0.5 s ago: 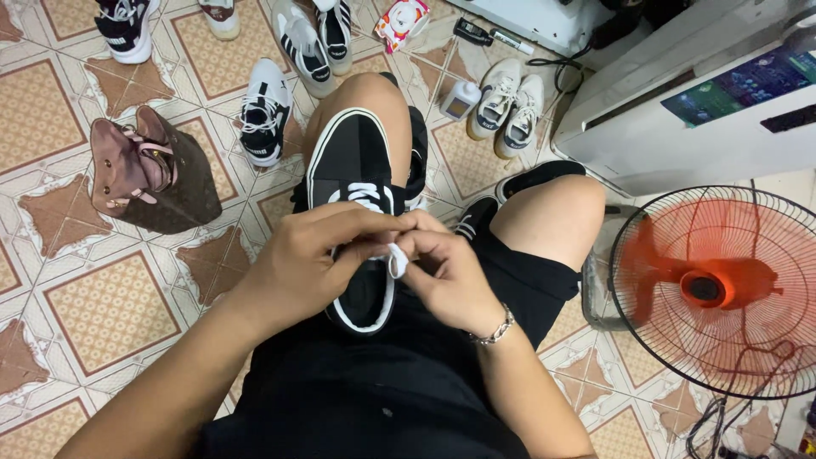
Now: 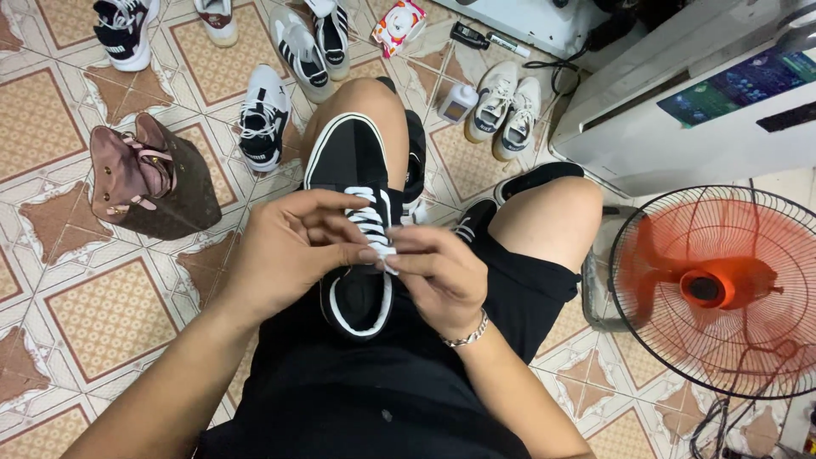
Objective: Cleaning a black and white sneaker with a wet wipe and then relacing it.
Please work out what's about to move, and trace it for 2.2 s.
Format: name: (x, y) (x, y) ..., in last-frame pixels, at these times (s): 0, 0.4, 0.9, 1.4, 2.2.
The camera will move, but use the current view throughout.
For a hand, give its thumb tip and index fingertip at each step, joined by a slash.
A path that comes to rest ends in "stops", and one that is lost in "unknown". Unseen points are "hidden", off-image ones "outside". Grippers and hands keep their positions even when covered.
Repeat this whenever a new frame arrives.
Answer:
black and white sneaker with white laces: (353, 219) (348, 220) (451, 149) (481, 141) (475, 86)
left hand: (364, 249)/(368, 208) (338, 246)/(330, 223) (422, 248)/(414, 152) (449, 76)/(460, 62) (432, 63)/(433, 59)
right hand: (391, 258)/(394, 254) (396, 276)/(410, 241) (460, 226)/(459, 206) (476, 217)/(477, 203) (460, 237)/(470, 224)

